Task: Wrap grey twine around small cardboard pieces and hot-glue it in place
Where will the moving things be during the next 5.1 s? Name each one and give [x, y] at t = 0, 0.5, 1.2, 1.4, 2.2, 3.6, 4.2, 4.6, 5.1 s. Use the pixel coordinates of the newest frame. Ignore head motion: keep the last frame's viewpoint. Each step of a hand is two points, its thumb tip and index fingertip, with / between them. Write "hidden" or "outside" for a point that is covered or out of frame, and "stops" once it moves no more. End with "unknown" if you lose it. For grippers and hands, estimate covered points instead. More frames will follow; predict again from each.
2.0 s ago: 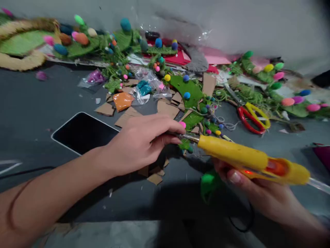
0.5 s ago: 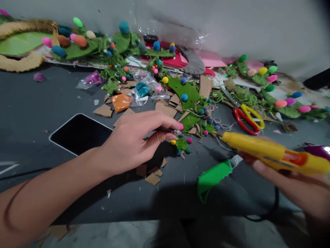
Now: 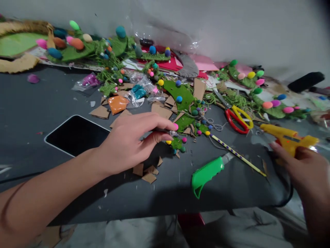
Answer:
yellow hot glue gun: [289, 138] [271, 135] stops
twine-wrapped cardboard star: [171, 134] [171, 134] [165, 128] [164, 128] [163, 127] [164, 130] stops
left hand: [166, 134]/[176, 134] [167, 134]/[174, 132] [166, 130]/[173, 128] [167, 131]/[172, 128] [169, 133]/[176, 124] [167, 134]/[172, 133] stops

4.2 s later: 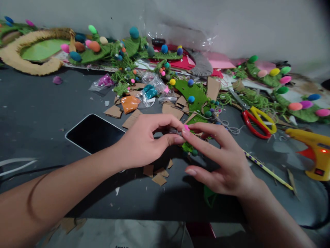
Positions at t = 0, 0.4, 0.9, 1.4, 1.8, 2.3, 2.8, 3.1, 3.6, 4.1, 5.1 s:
left hand: [179, 136]/[185, 136] [180, 135]/[185, 135] [180, 136]/[185, 135] [180, 136]/[185, 135] [180, 135]/[186, 134] [181, 136]/[186, 135] [180, 137]/[186, 135] [181, 137]/[186, 135] [182, 138]/[186, 136] [185, 140]/[189, 136] [184, 139]/[194, 118]
right hand: [186, 170]/[184, 133] [186, 171]/[184, 133] [187, 170]/[183, 133] [186, 171]/[183, 134] [187, 172]/[184, 134] [187, 172]/[183, 134] [188, 172]/[184, 135] [187, 171]/[184, 134] [193, 177]/[186, 133] [220, 180]/[189, 134] [260, 169]/[194, 134]

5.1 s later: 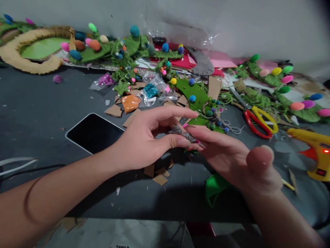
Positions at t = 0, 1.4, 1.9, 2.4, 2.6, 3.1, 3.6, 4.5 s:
twine-wrapped cardboard star: [183, 133] [171, 119] [171, 115] [173, 116] [177, 118] [181, 120] [180, 121] [171, 128]
length of grey twine: [235, 129] [236, 125] [221, 119] [204, 112] [194, 119] [192, 121] [188, 120] [235, 114]
left hand: [186, 139]/[196, 118] [174, 120]/[179, 104] [172, 120]/[175, 101] [174, 123]/[176, 106] [178, 120]/[178, 107] [180, 122]/[178, 115] [181, 124]/[178, 115] [182, 134]/[184, 119]
right hand: [264, 170]/[196, 134] [265, 108]/[261, 114] [202, 112]/[205, 81] [204, 112]/[203, 123] [186, 123]/[182, 114] [185, 123]/[187, 130] [183, 125]/[184, 129] [237, 108]/[233, 113]

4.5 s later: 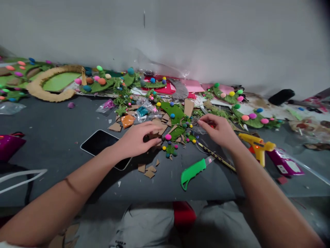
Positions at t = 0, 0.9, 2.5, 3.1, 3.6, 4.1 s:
twine-wrapped cardboard star: [156, 138] [155, 146] stops
length of grey twine: [196, 126] [174, 126] [174, 128] [183, 115] [159, 114] [180, 120]
left hand: [162, 141]/[164, 131] [155, 123]/[158, 121] [147, 122]/[153, 123] [129, 115]/[136, 113] unknown
right hand: [195, 123]/[196, 126] [184, 125]/[186, 127] [189, 131]/[190, 132] [227, 120]/[224, 116] [237, 122]/[233, 117] [214, 119]/[210, 113]

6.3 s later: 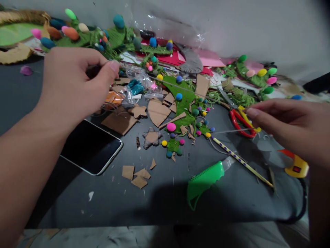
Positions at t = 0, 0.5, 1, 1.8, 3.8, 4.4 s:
yellow hot glue gun: [298, 160] [298, 160] [298, 160] [298, 160] hidden [234, 159]
twine-wrapped cardboard star: [152, 138] [152, 138] [152, 138] [152, 137] [172, 127] [177, 129]
length of grey twine: [186, 93] [198, 103] [202, 121] [199, 150] stops
left hand: [117, 68]/[112, 83] [112, 75]/[114, 68] [138, 95]/[146, 86] [150, 145]/[153, 132] [175, 132]/[174, 118] [180, 146]/[179, 123]

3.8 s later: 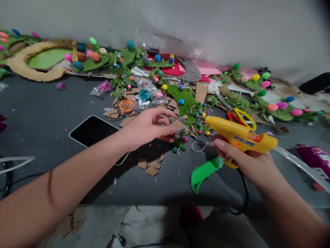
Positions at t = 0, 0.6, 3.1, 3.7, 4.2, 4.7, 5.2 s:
yellow hot glue gun: hidden [226, 149] [280, 132] [296, 146] [292, 143] stops
length of grey twine: [199, 145] [199, 145] [199, 145] [199, 145] [199, 145] [202, 147] [217, 141]
left hand: [179, 129]/[178, 120] [184, 140]/[182, 123] [177, 130]/[177, 114] [176, 132]/[177, 118] [176, 135]/[181, 120] [176, 136]/[184, 121] [179, 137]/[183, 121]

